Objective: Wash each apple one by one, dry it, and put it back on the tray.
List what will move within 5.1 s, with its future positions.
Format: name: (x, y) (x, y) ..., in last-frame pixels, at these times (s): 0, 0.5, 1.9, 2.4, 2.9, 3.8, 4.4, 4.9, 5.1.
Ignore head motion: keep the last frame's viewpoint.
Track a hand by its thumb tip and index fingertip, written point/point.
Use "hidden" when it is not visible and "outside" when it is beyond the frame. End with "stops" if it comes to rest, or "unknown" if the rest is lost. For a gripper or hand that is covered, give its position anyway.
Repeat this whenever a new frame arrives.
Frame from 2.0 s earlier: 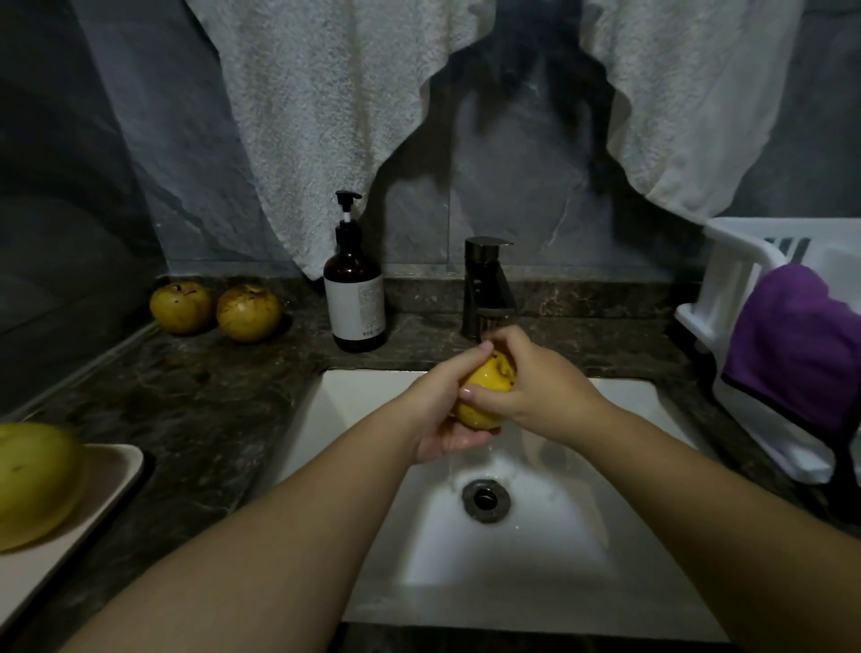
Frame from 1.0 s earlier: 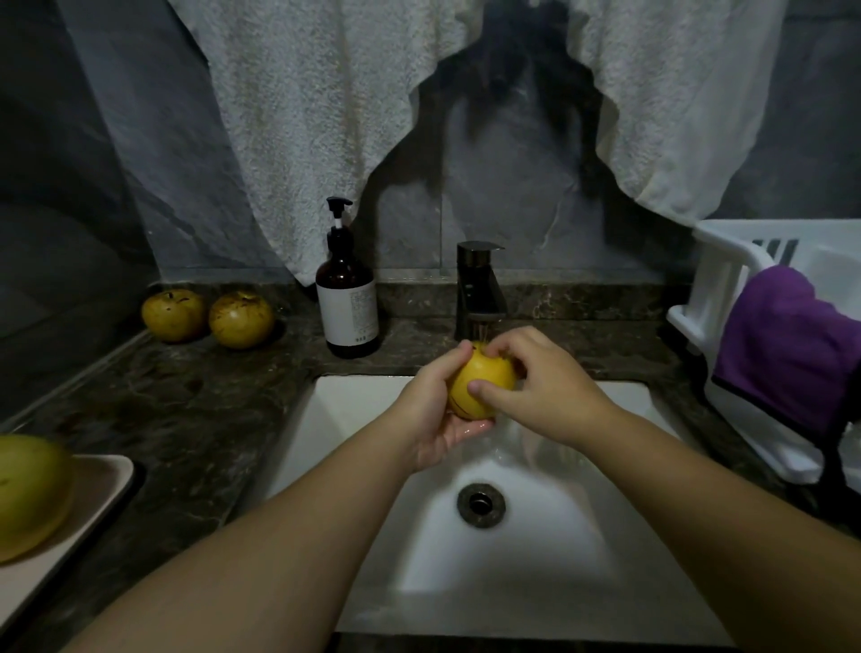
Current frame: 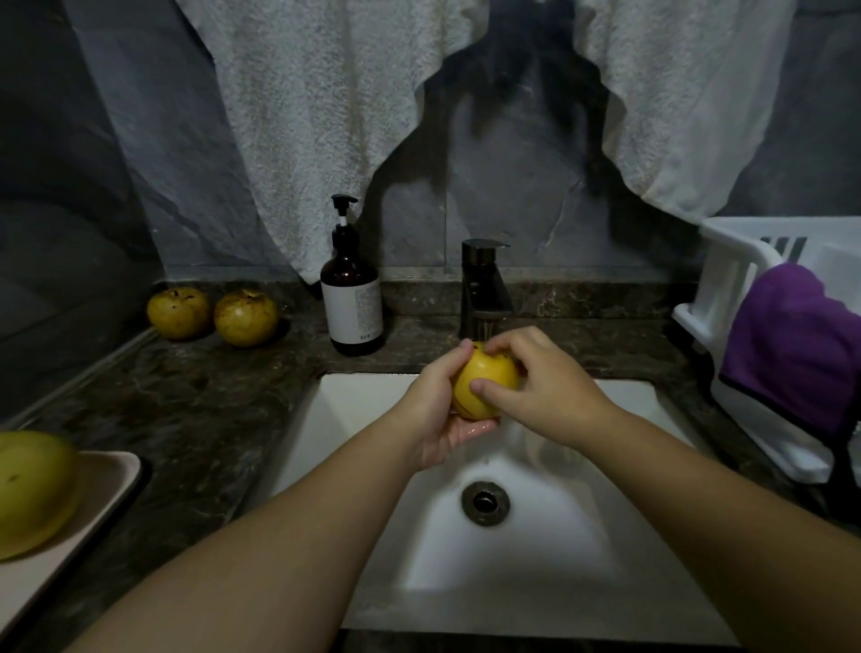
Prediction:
left hand: (474, 344)/(495, 371) (473, 342)/(498, 377) (472, 324)/(476, 351) (467, 326)/(476, 356) (466, 327)/(476, 345) (471, 330)/(472, 348) (476, 333)/(476, 350) (478, 335)/(485, 368) (500, 352)/(484, 370)
right hand: (471, 382)/(482, 343) (462, 413)/(480, 348) (488, 337)/(480, 341) (493, 333)/(484, 352) (486, 338)/(483, 354) (488, 330)/(480, 365) (488, 330)/(482, 355) (465, 378)/(503, 330) (460, 394)/(487, 352)

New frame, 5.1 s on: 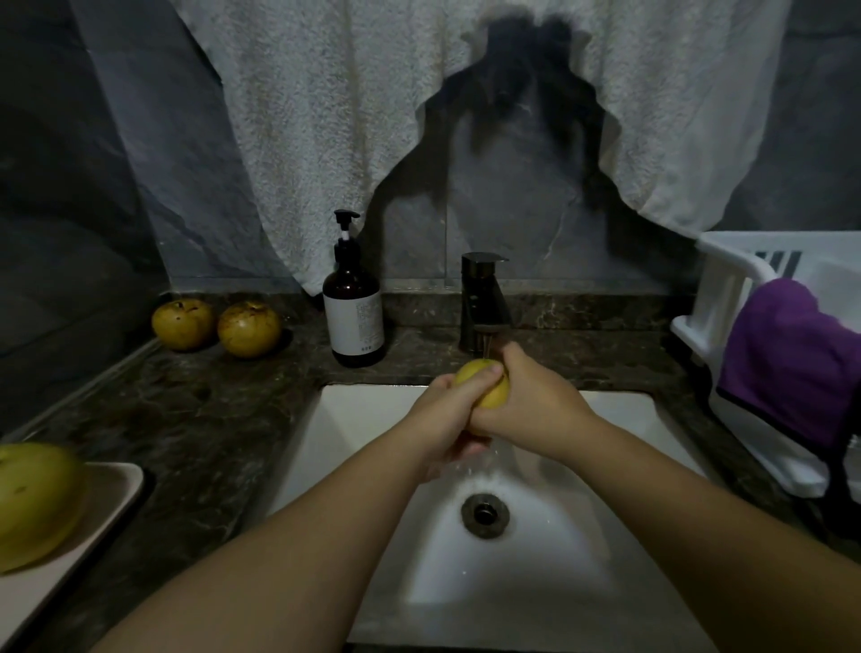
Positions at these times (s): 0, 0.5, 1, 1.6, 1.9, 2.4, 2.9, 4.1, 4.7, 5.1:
yellow apple with a dark scratch: (483, 392) (489, 384) (471, 425) (417, 455) (388, 422) (353, 336) (365, 330) (357, 326) (427, 395) (445, 405)
left hand: (499, 364)/(483, 382) (499, 348)/(489, 373) (501, 435)/(465, 393) (451, 472)/(426, 399) (420, 416)/(378, 378) (326, 300)/(346, 324) (339, 304)/(354, 320) (331, 300)/(345, 308) (415, 331)/(440, 357) (428, 341)/(458, 366)
right hand: (459, 406)/(487, 364) (478, 308)/(466, 260) (532, 408)/(521, 407) (519, 482)/(499, 457) (468, 436)/(438, 406) (364, 202)/(365, 230) (344, 219)/(338, 223) (363, 188)/(336, 225) (416, 329)/(404, 331) (428, 349)/(412, 337)

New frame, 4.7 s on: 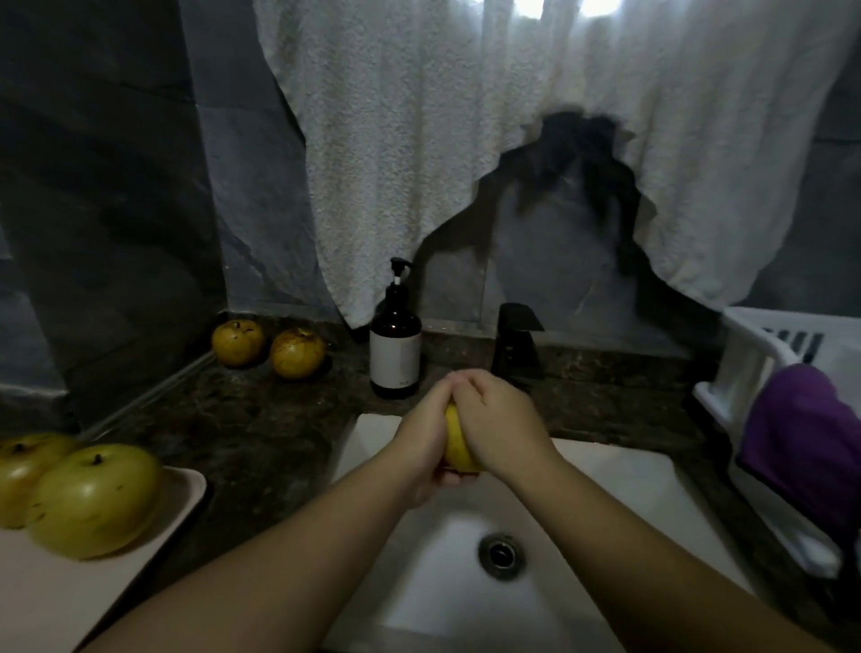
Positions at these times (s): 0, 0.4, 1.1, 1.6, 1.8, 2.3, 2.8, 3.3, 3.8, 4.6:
yellow apple with a dark scratch: (460, 435) (477, 447) (431, 404) (420, 387) (422, 386) (422, 389) (421, 387) (417, 385) (417, 384) (417, 378)
left hand: (455, 375)/(474, 400) (467, 386)/(490, 411) (408, 357)/(421, 378) (397, 343)/(408, 364) (401, 341)/(413, 362) (398, 345)/(410, 365) (397, 346)/(409, 367) (393, 344)/(406, 361) (390, 342)/(405, 360) (390, 336)/(414, 353)
right hand: (457, 374)/(443, 373) (468, 395)/(451, 380) (445, 282)/(428, 304) (385, 254)/(392, 278) (401, 257)/(410, 273) (401, 258)/(406, 270) (403, 262)/(407, 276) (395, 265)/(398, 273) (397, 266)/(401, 274) (438, 256)/(397, 282)

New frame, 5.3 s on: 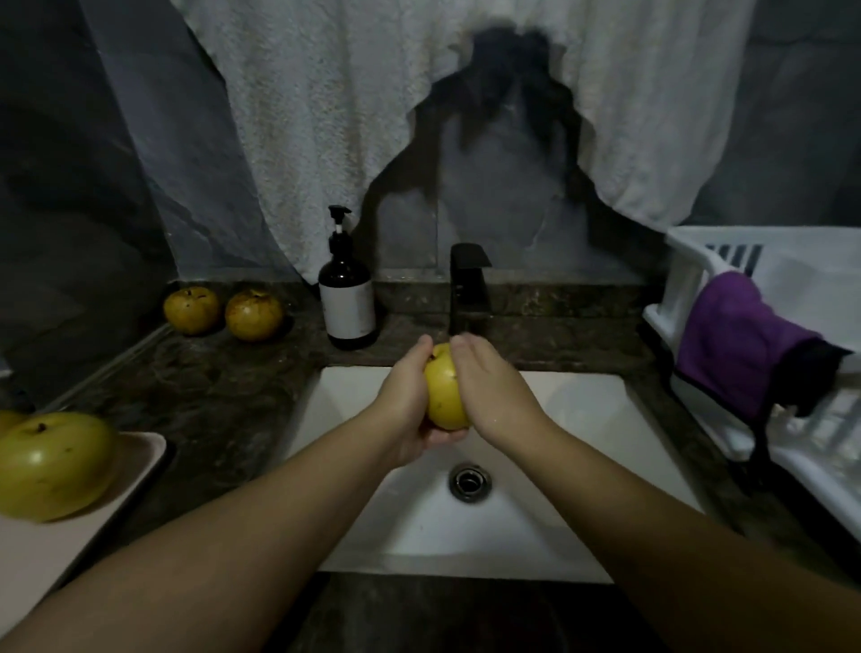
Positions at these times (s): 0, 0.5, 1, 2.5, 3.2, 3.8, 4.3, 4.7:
yellow apple with a dark scratch: (451, 386) (480, 393) (480, 390) (482, 378) (486, 379) (477, 382) stops
left hand: (433, 338)/(460, 364) (461, 351)/(493, 381) (472, 378)/(501, 381) (481, 333)/(488, 356) (474, 326)/(479, 348) (446, 335)/(468, 349) (459, 323)/(469, 349) (490, 345)/(474, 343)
right hand: (449, 337)/(440, 341) (485, 339)/(467, 338) (459, 371)/(453, 355) (481, 341)/(475, 343) (486, 336)/(480, 342) (494, 335)/(482, 352) (478, 334)/(477, 333) (511, 336)/(486, 366)

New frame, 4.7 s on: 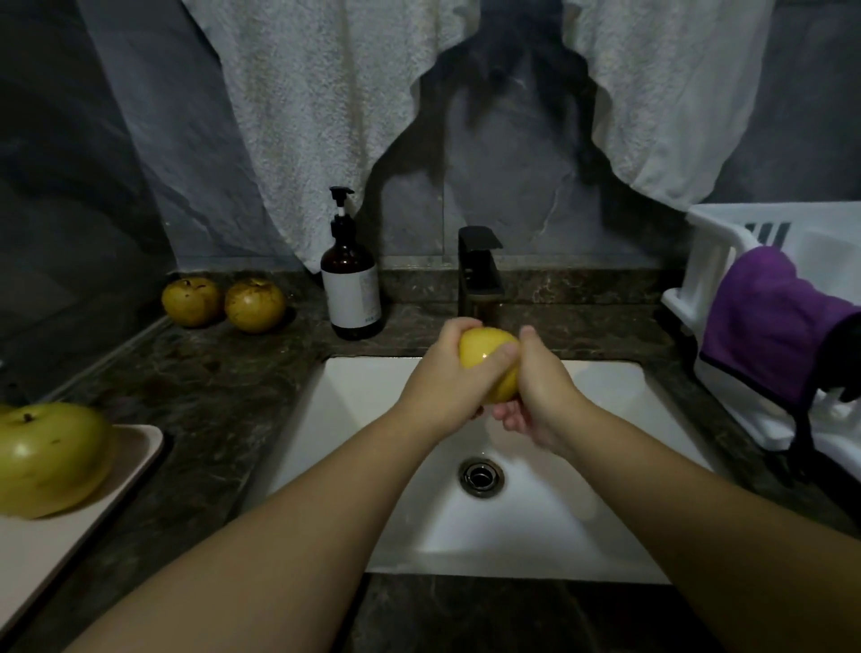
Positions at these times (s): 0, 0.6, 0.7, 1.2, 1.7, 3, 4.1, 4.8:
yellow apple with a dark scratch: (488, 364) (492, 387) (496, 380) (478, 376) (453, 360) (460, 360) (490, 367) (503, 358)
left hand: (504, 329)/(485, 329) (504, 336)/(503, 365) (503, 326)/(499, 355) (469, 320)/(495, 360) (438, 318)/(484, 351) (435, 319)/(480, 351) (465, 319)/(489, 346) (476, 328)/(478, 321)
right hand: (525, 321)/(498, 354) (498, 320)/(473, 317) (511, 310)/(487, 316) (461, 367)/(466, 314) (466, 385)/(467, 342) (460, 393)/(476, 342) (474, 350)/(473, 326) (494, 313)/(510, 323)

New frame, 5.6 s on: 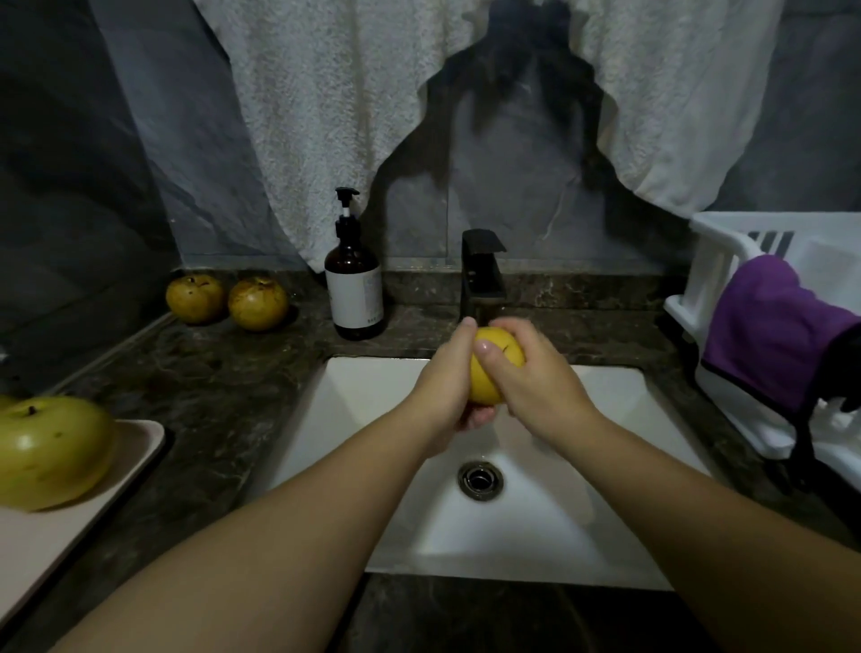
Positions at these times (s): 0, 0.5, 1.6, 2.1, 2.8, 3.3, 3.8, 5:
left hand: (476, 318)/(491, 349) (479, 316)/(490, 347) (486, 327)/(475, 335) (488, 323)/(476, 327) (472, 327)/(477, 351) (478, 325)/(483, 348) (478, 328)/(478, 352) (481, 329)/(476, 355)
right hand: (491, 322)/(491, 322) (494, 325)/(491, 336) (496, 262)/(489, 260) (496, 263)/(489, 239) (477, 333)/(489, 334) (488, 325)/(481, 345) (478, 333)/(478, 350) (491, 333)/(486, 363)

